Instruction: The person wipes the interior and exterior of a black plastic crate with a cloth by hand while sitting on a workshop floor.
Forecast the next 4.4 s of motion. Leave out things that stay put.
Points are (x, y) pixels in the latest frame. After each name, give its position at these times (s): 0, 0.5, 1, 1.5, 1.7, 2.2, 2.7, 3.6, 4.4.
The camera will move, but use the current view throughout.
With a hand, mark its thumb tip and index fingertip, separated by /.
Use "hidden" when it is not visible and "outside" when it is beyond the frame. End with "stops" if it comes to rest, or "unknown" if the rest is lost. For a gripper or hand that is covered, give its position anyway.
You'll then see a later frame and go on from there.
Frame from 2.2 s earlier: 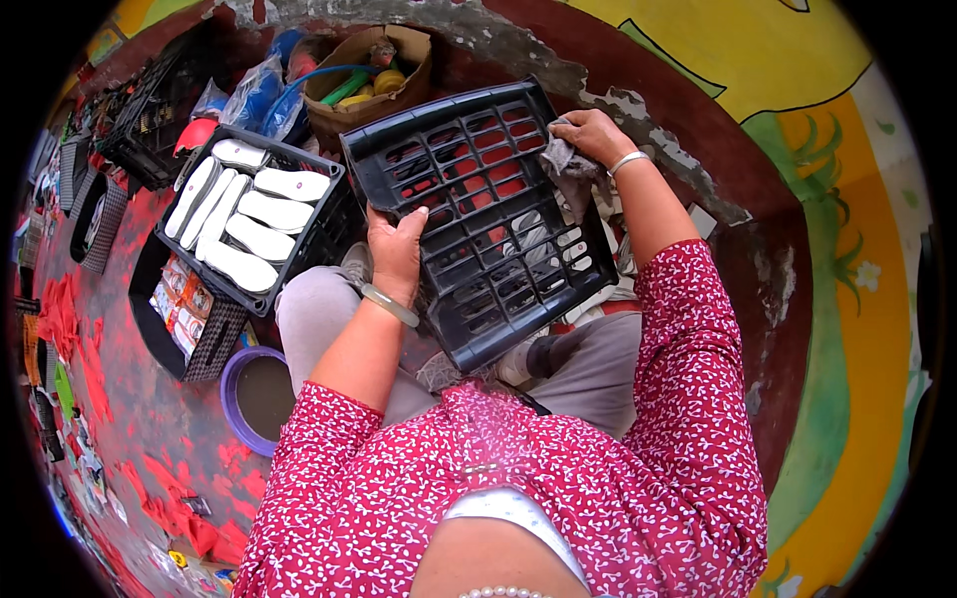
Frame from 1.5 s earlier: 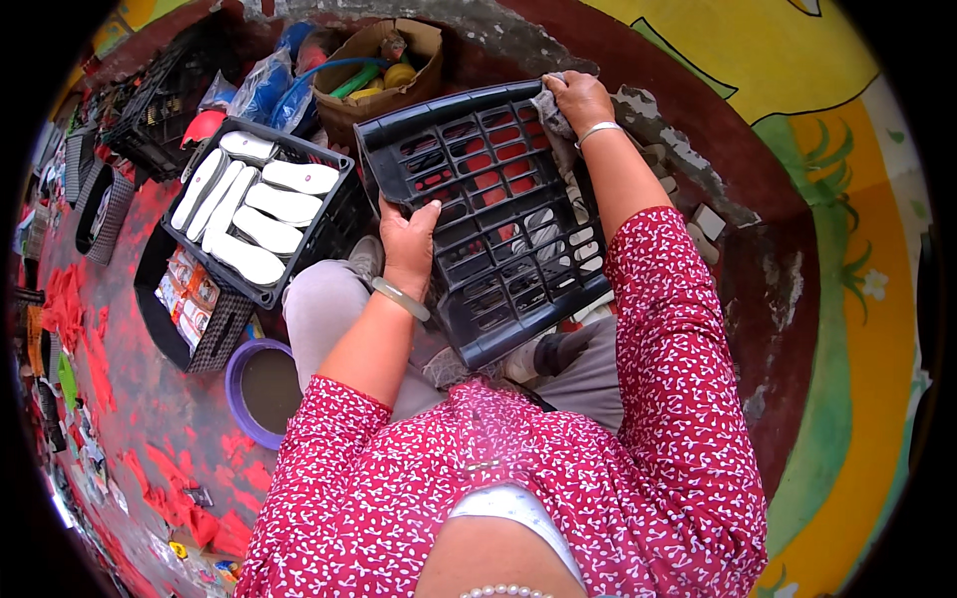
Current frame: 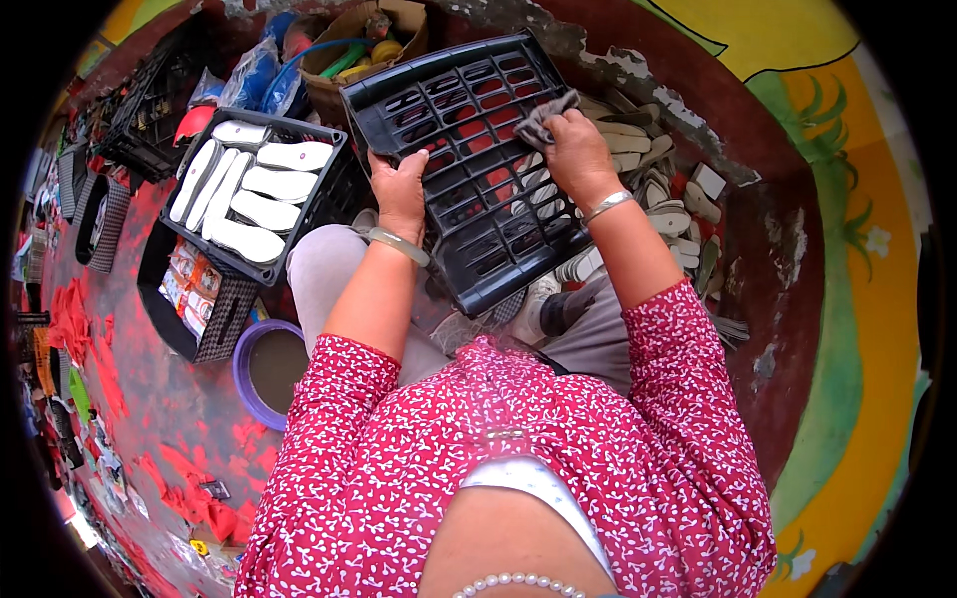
gray cleaning cloth: (544, 121) (459, 156) (454, 150) (429, 192) (462, 246) (645, 150) (617, 188) (611, 205) (492, 244)
left hand: (422, 149)/(398, 129) (400, 139)/(397, 125) (367, 135)/(408, 121) (365, 136)/(410, 123) (365, 133)/(404, 116) (362, 129)/(398, 116) (361, 129)/(397, 115) (365, 127)/(392, 115) (354, 126)/(373, 117)
right hand: (553, 141)/(545, 123) (483, 172)/(473, 165) (477, 169)/(465, 154) (450, 210)/(434, 201) (490, 257)/(474, 253) (662, 173)/(656, 155) (614, 194)/(613, 175) (605, 201)/(603, 192) (519, 284)/(500, 255)

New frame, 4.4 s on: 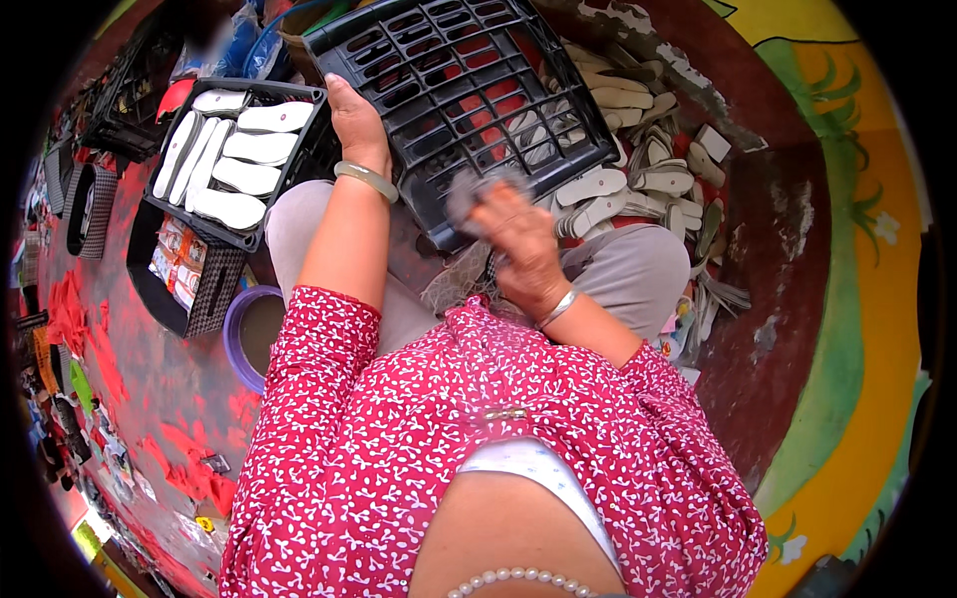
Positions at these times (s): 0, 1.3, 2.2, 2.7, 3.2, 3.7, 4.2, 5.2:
black plastic crate: (464, 108) (451, 74) (445, 80) (467, 102) (478, 130) (487, 122) (492, 118) (511, 120)
gray cleaning cloth: (478, 194) (576, 84) (556, 109) (563, 42) (555, 56) (569, 35) (577, 34) (606, 6)
left hand: (329, 79)/(352, 70) (332, 41)/(354, 45) (386, 142)/(354, 119) outside (340, 31)/(370, 27) (395, 41)/(402, 36) (424, 44)/(421, 28) (438, 46)/(427, 24)
right hand: (509, 237)/(487, 205) (565, 124)/(556, 90) (545, 119)/(539, 94) outside (566, 11)/(570, 13) (559, 22)/(586, 8) (577, 27)/(586, 28) (621, 9)/(628, 5)

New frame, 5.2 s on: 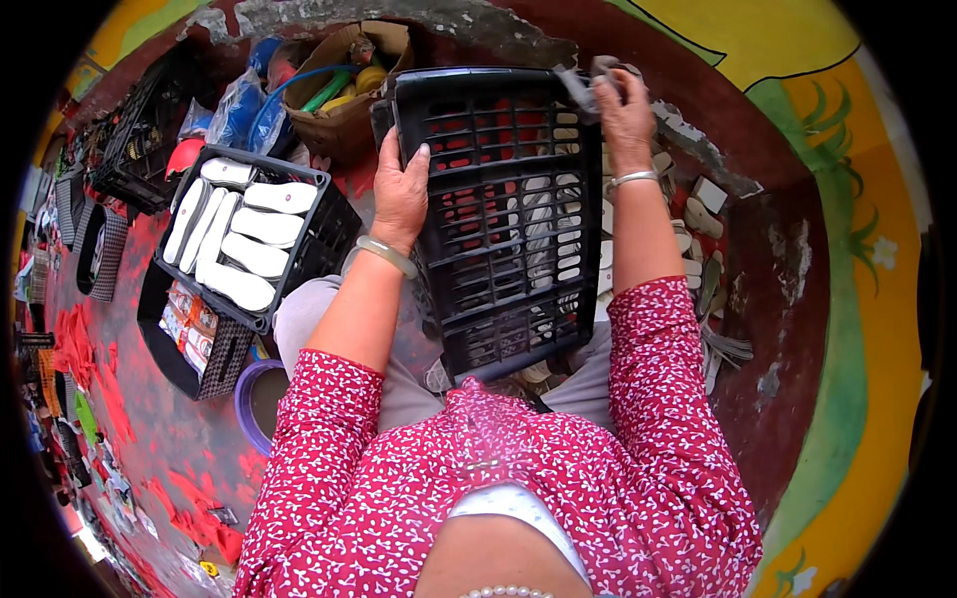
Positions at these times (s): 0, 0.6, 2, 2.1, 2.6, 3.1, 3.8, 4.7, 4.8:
gray cleaning cloth: (592, 84) (570, 114) (579, 94) (577, 101) (527, 191) (525, 221) (565, 168) (559, 88) (555, 100)
left hand: (427, 147)/(416, 121) (427, 154)/(418, 129) (427, 153)/(418, 128) (426, 150)/(417, 125) (406, 136)/(407, 126) (402, 136)/(410, 124) (409, 138)/(416, 125) stops
right hand: (607, 86)/(615, 79) (585, 111)/(581, 105) (581, 110)/(584, 89) (581, 119)/(578, 99) (537, 190)/(531, 180) (538, 237)/(529, 228) (573, 168)/(583, 162) (576, 96)/(572, 73) (566, 115)/(554, 88)

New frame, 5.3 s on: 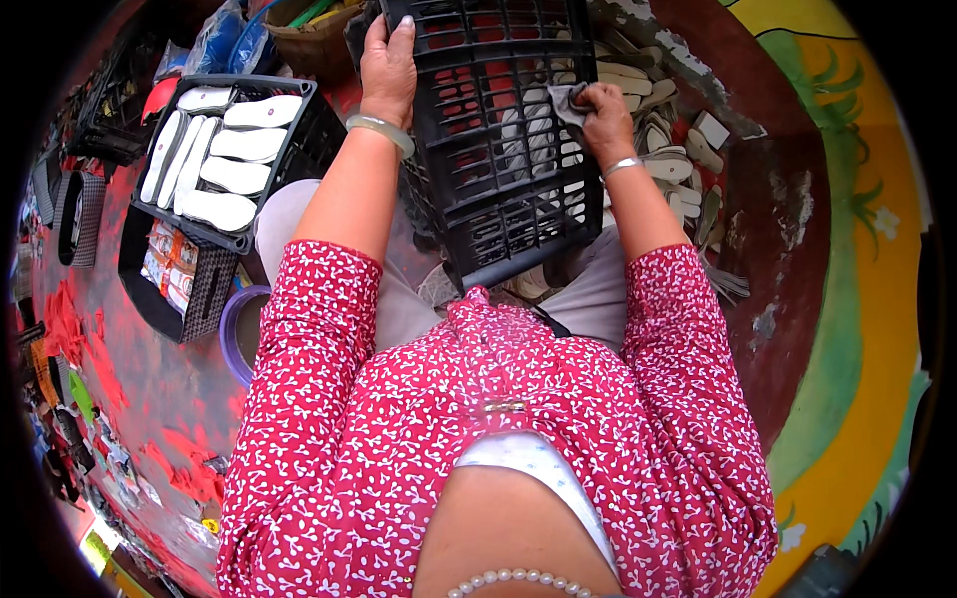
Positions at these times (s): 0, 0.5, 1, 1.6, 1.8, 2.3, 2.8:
black plastic crate: (493, 132) (484, 129) (478, 125) (480, 118) (480, 115) (488, 114) (469, 115)
gray cleaning cloth: (568, 103) (483, 190) (547, 114) (502, 115) (489, 92) (478, 67) (537, 40)
left hand: (405, 24)/(409, 14) (389, 32)/(387, 20) (405, 34)/(394, 17) (399, 35)/(392, 19) (402, 35)/(398, 19) (414, 33)/(408, 16) (409, 28)/(410, 16)
right hand: (594, 108)/(579, 98) (486, 197)/(475, 197) (551, 134)/(543, 125) (503, 138)/(492, 135) (515, 117)/(504, 119) (475, 95)/(469, 97) (543, 50)/(540, 38)

